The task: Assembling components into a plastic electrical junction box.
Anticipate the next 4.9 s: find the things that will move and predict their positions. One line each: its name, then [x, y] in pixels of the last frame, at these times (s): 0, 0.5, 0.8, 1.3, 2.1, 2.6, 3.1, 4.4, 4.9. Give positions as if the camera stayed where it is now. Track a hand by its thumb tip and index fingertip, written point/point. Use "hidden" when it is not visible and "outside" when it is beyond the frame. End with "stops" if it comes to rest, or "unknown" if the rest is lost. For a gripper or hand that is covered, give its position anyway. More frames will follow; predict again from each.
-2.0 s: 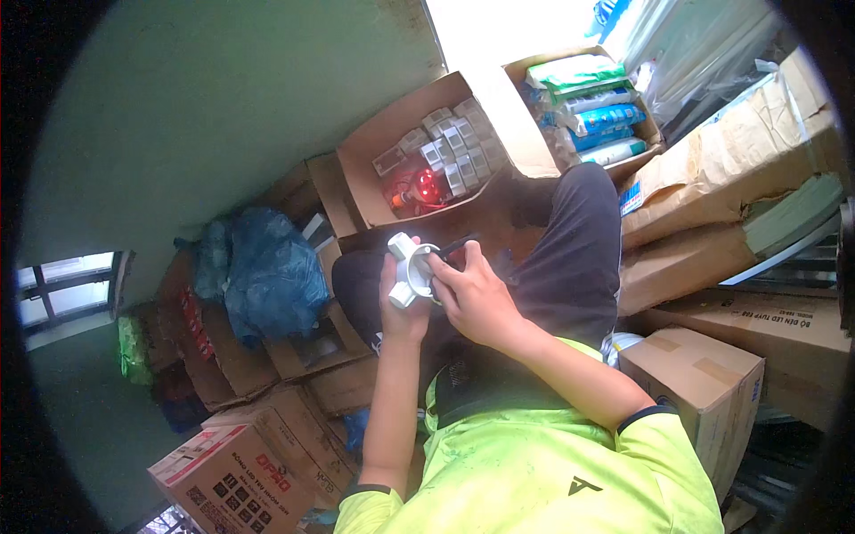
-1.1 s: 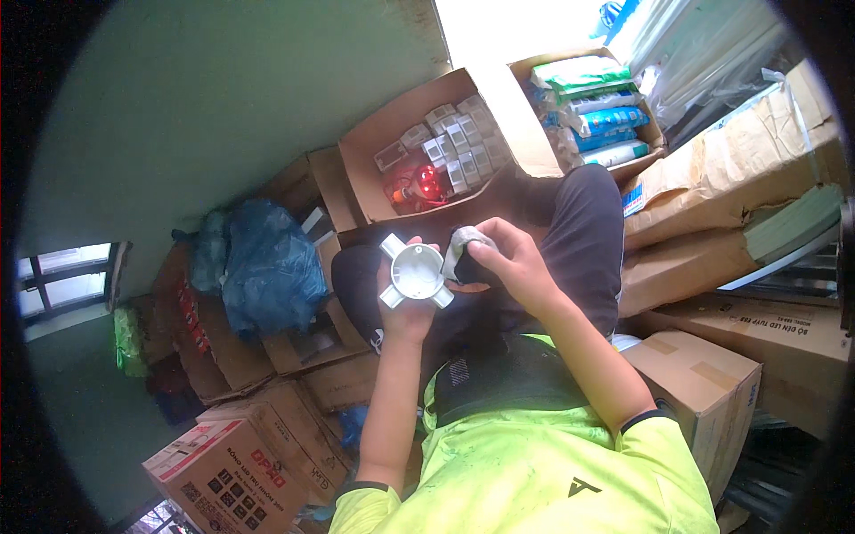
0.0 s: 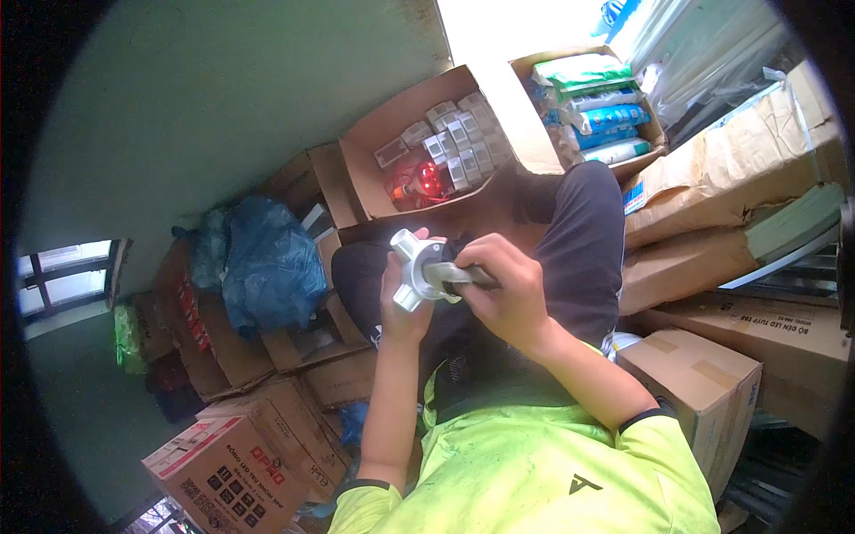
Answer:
white three-way plastic junction box: [422, 270] [430, 276] [432, 275] [439, 288] [436, 293] [442, 293] [428, 272] [408, 252] [420, 250]
black and grey cloth: [458, 270] [438, 279] [454, 276] [451, 289] [452, 291] [459, 287] [442, 277] [440, 251] [431, 245]
left hand: [387, 254]/[424, 235] [397, 261]/[436, 244] [391, 253]/[438, 239] [395, 268]/[448, 253] [402, 271]/[445, 254] [412, 273]/[448, 256] [421, 268]/[430, 237] [393, 247]/[402, 219] [407, 245]/[418, 219]
right hand: [461, 280]/[459, 264] [455, 311]/[440, 294] [457, 284]/[455, 273] [471, 309]/[453, 295] [468, 299]/[471, 291] [470, 308]/[468, 296] [459, 298]/[446, 276] [454, 260]/[454, 249] [442, 264]/[441, 261]

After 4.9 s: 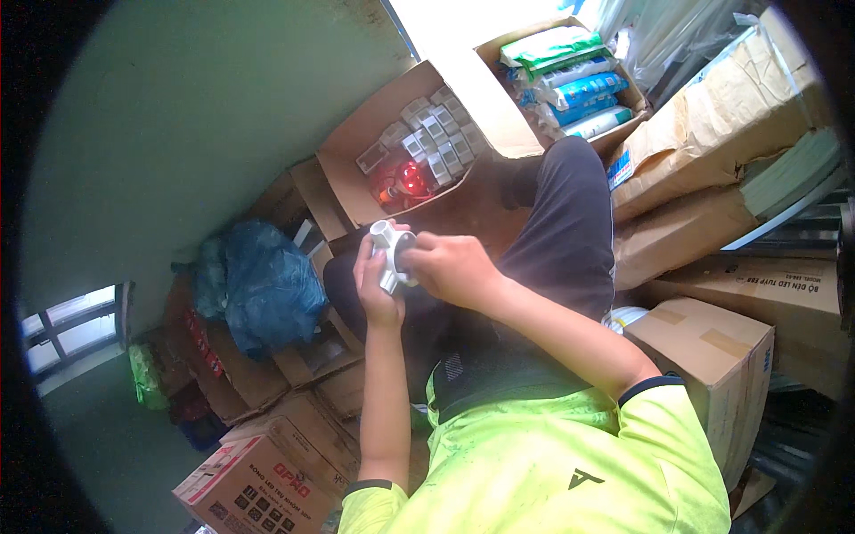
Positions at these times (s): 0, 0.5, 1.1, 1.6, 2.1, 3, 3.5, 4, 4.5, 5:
white three-way plastic junction box: [395, 256] [401, 262] [400, 272] [391, 300] [397, 308] [418, 323] [428, 328] [415, 312] [425, 323] [414, 311]
black and grey cloth: [406, 250] [415, 257] [448, 233] [434, 258] [439, 271] [462, 284] [476, 287] [456, 289] [468, 280] [488, 222]
left hand: [380, 253]/[390, 226] [382, 255]/[396, 226] [353, 277]/[395, 234] [342, 268]/[402, 269] [356, 267]/[414, 278] [392, 277]/[439, 296] [417, 283]/[451, 304] [396, 273]/[433, 291] [413, 282]/[441, 301] [394, 273]/[430, 292]
right hand: [420, 267]/[419, 263] [427, 270]/[425, 262] [447, 211]/[424, 205] [427, 256]/[420, 244] [433, 268]/[426, 268] [461, 288]/[457, 281] [470, 303]/[469, 286] [462, 297]/[450, 279] [471, 295]/[461, 285] [495, 212]/[477, 205]

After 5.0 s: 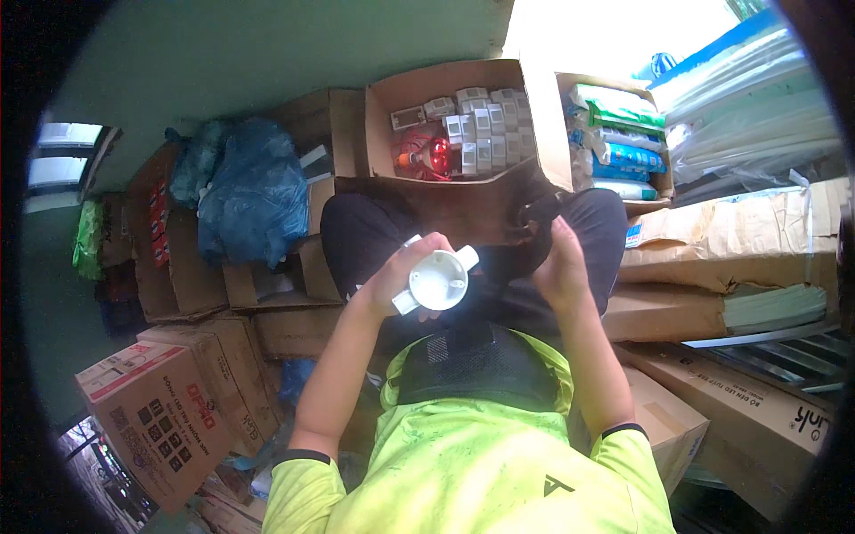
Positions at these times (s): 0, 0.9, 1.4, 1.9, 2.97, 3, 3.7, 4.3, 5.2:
white three-way plastic junction box: [437, 280] [447, 281] [448, 257] [428, 235] [447, 274] [447, 276] [436, 259] [427, 246] [431, 247]
black and grey cloth: [538, 230] [488, 247] [517, 236] [466, 270] [498, 285] [496, 285] [509, 265] [488, 241] [514, 234]
left hand: [436, 235]/[457, 269] [429, 223]/[463, 264] [411, 217]/[463, 227] [427, 231]/[422, 204] [480, 299]/[429, 289] [480, 300]/[431, 289] [453, 287]/[426, 212] [451, 273]/[402, 202] [451, 272]/[413, 208]
right hand: [551, 224]/[535, 210] [487, 248]/[483, 249] [510, 240]/[515, 221] [462, 279]/[462, 260] [492, 288]/[483, 273] [488, 287]/[479, 273] [487, 274]/[499, 272] [489, 255]/[491, 237] [513, 237]/[514, 217]

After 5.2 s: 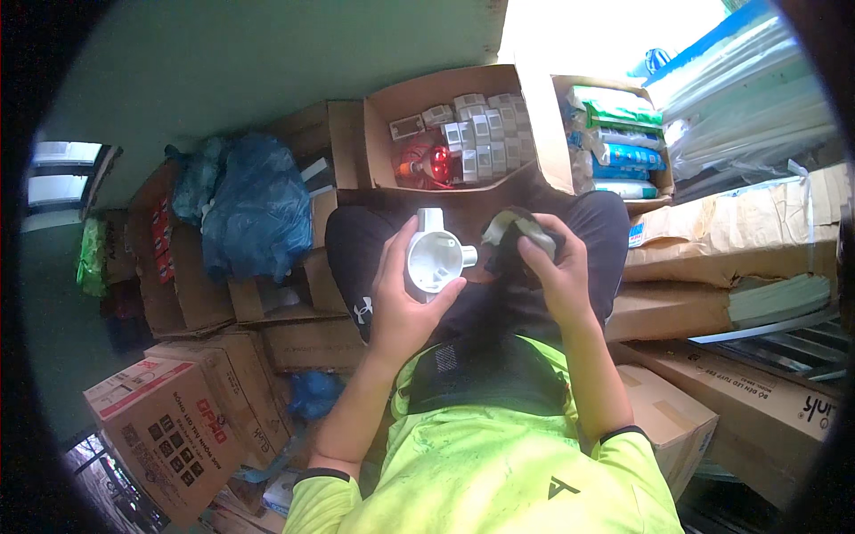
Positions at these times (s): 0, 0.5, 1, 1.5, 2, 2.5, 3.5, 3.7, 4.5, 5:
white three-way plastic junction box: [436, 259] [442, 264] [456, 284] [444, 278] [441, 290] [433, 286] [436, 267] [432, 258] [432, 231] [381, 242]
black and grey cloth: [517, 243] [465, 260] [474, 293] [494, 248] [509, 273] [505, 289] [446, 274] [448, 265] [447, 259] [404, 260]
left hand: [456, 283]/[416, 221] [460, 286]/[432, 234] [465, 304]/[449, 254] [453, 301]/[435, 248] [435, 296]/[442, 255] [420, 288]/[440, 253] [432, 282]/[429, 240] [430, 275]/[422, 231] [433, 273]/[415, 215] [398, 275]/[360, 226]
right hand: [516, 246]/[516, 225] [474, 292]/[456, 262] [485, 293]/[479, 283] [497, 254]/[492, 232] [496, 285]/[487, 221] [488, 302]/[491, 243] [450, 312]/[449, 254] [450, 296]/[455, 241] [445, 287]/[448, 229] [415, 274]/[397, 247]

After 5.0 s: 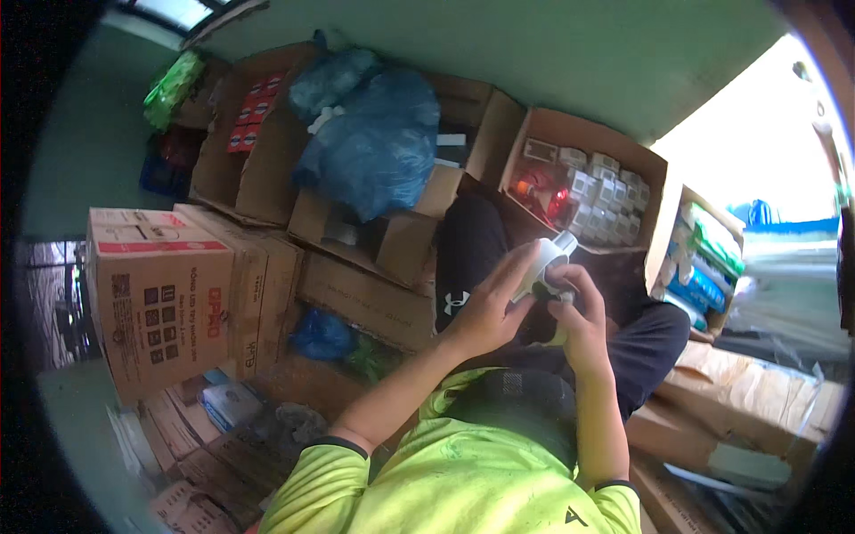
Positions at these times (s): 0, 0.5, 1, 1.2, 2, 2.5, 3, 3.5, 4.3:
white three-way plastic junction box: [541, 266] [320, 126] [329, 124] [320, 128] hidden hidden hidden hidden hidden
black and grey cloth: [552, 292] [563, 297] [554, 284] [546, 285] [554, 288] [553, 287] [542, 283] [576, 264] [634, 277]
white three-way plastic junction box: hidden hidden hidden hidden hidden hidden hidden [333, 89] [551, 234]
large blue plastic bag: [374, 144] [374, 144] [374, 144] [374, 144] [412, 161] [410, 152] [388, 146] stops
left hand: [532, 300]/[536, 242] [317, 136]/[307, 129] [321, 130]/[313, 132] [320, 142]/[311, 141] [376, 172]/[373, 170] [391, 167]/[389, 165] [386, 159]/[387, 157] [317, 118]/[310, 109] [517, 262]/[513, 232]
right hand: [553, 309]/[552, 278] [577, 299]/[579, 279] [570, 282]/[571, 265] [564, 279]/[564, 266] [573, 284]/[572, 271] [571, 282]/[571, 271] [565, 277]/[564, 266] [615, 261]/[594, 264] [643, 283]/[622, 273]

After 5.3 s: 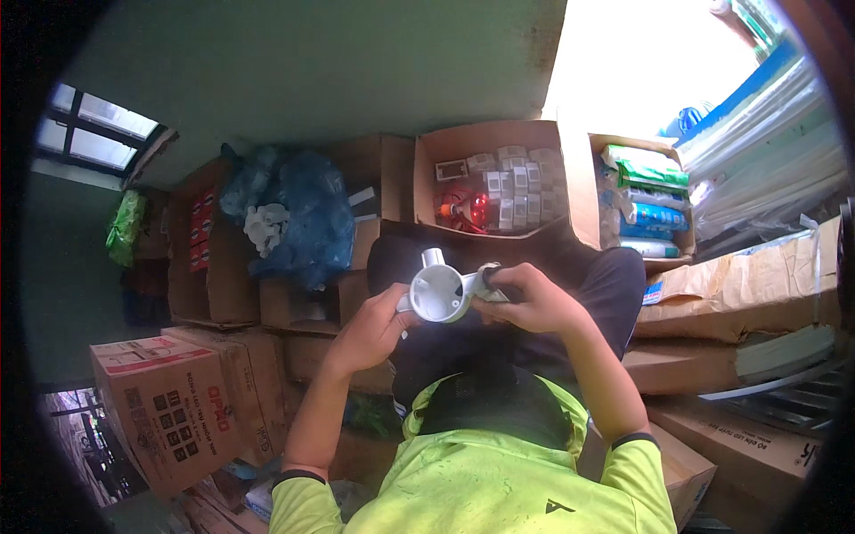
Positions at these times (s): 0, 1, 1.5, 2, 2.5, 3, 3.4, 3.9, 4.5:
black and grey cloth: [492, 284] [494, 282] [509, 276] [502, 292] [515, 293] [519, 288] [532, 277] [557, 289] [518, 285]
white three-way plastic junction box: [438, 291] [437, 277] [436, 275] [446, 277] [465, 274] [462, 276] [453, 280] [492, 263] [461, 278]
left hand: [420, 312]/[417, 304] [438, 289]/[417, 253] [432, 278]/[423, 258] [451, 284]/[433, 255] [479, 296]/[450, 248] [465, 328]/[439, 249] [459, 325]/[427, 257] [477, 270]/[485, 255] [470, 302]/[446, 257]
right hand: [477, 304]/[474, 298] [473, 293]/[472, 305] [502, 275]/[494, 277] [485, 311]/[492, 295] [509, 285]/[491, 289] [497, 319]/[488, 312] [503, 283]/[516, 289] [539, 280]/[545, 292] [503, 309]/[521, 306]

